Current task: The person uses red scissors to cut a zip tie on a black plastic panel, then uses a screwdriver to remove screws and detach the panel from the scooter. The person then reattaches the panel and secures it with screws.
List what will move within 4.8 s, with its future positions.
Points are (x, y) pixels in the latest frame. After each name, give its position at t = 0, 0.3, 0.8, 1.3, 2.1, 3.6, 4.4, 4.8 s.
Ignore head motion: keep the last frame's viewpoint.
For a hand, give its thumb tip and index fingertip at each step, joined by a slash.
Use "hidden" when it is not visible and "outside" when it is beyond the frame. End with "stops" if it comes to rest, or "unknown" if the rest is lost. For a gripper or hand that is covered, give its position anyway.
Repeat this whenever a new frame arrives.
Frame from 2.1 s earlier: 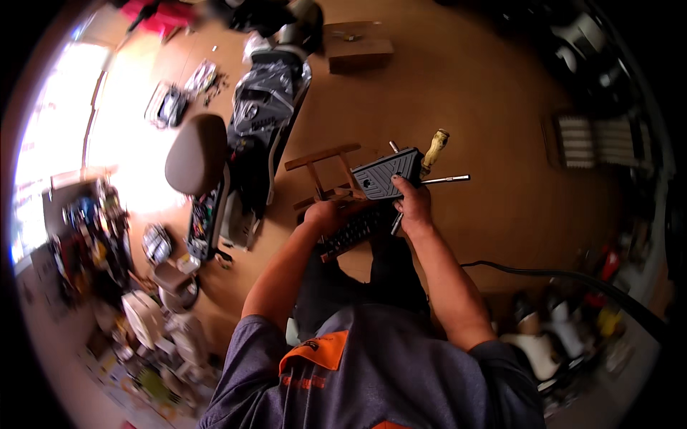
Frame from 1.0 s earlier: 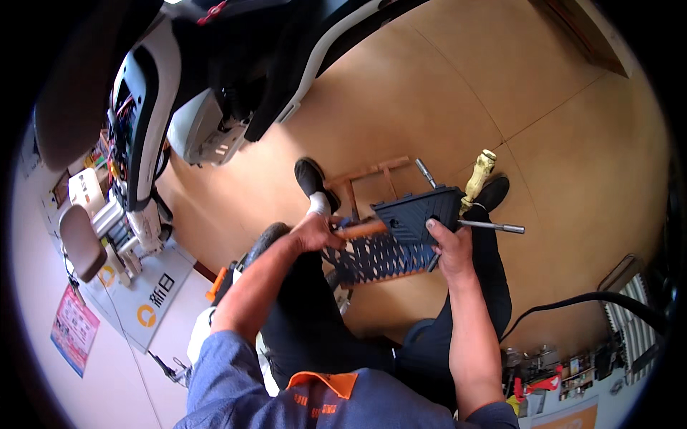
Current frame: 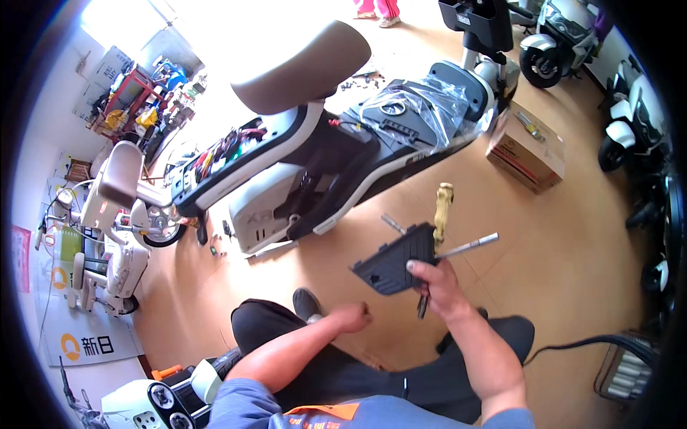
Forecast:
wooden folding stool with woven seat: (365, 359) (370, 362) (377, 364) hidden hidden hidden (345, 332) (345, 332)
black ribbed plastic panel: (395, 262) (391, 276) (384, 270) (359, 240) (319, 263) (333, 310) (308, 287) (291, 291)
yellow-handled screwdriver: (442, 213) (446, 258) (435, 218) (371, 182) (333, 239) (348, 276) hidden hidden
metal Y-shaped socket wrench: (432, 257) (424, 301) (421, 263) (385, 221) (335, 290) (368, 282) hidden hidden
black folding footrest with metal bracket: hidden hidden hidden hidden (275, 261) (304, 286) (316, 272) (289, 306)
left hand: (370, 316)/(371, 310) (371, 358)/(373, 347) (382, 373)/(381, 369) (364, 342)/(362, 344) (291, 290)/(303, 267) (304, 294)/(303, 288) (246, 256)/(270, 259) (239, 260)/(275, 277)
right hand: (416, 263)/(416, 257) (404, 292)/(410, 291) (395, 274)/(395, 263) (363, 241)/(359, 212) (322, 285)/(323, 277) (372, 281)/(373, 280) (320, 254)/(324, 258) (283, 327)/(290, 306)

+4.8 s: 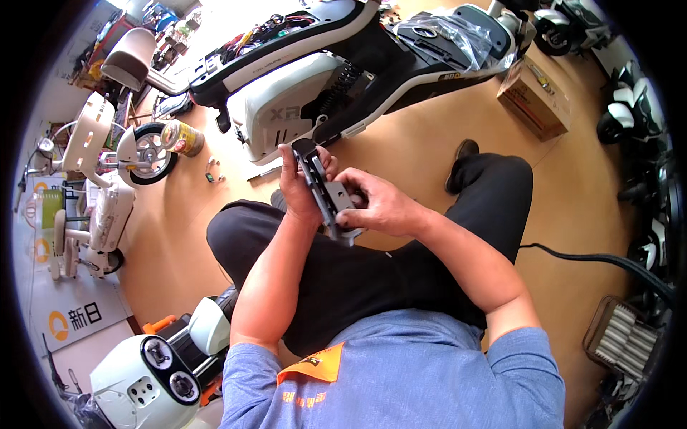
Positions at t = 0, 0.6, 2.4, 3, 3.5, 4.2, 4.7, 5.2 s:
black ribbed plastic panel: (319, 196) (344, 207) hidden (300, 169) stops
black folding footrest with metal bracket: (337, 195) (347, 182) (347, 148) (357, 158) (350, 152) stops
left hand: (275, 144)/(318, 163) (299, 142)/(327, 160) (328, 151)/(340, 147) (344, 155)/(343, 154) (337, 152)/(340, 145) stops
right hand: (335, 215)/(336, 197) (366, 180)/(368, 190) (367, 141)/(372, 139) (370, 156)/(371, 153) (360, 149)/(362, 145) (360, 146)/(363, 147) stops

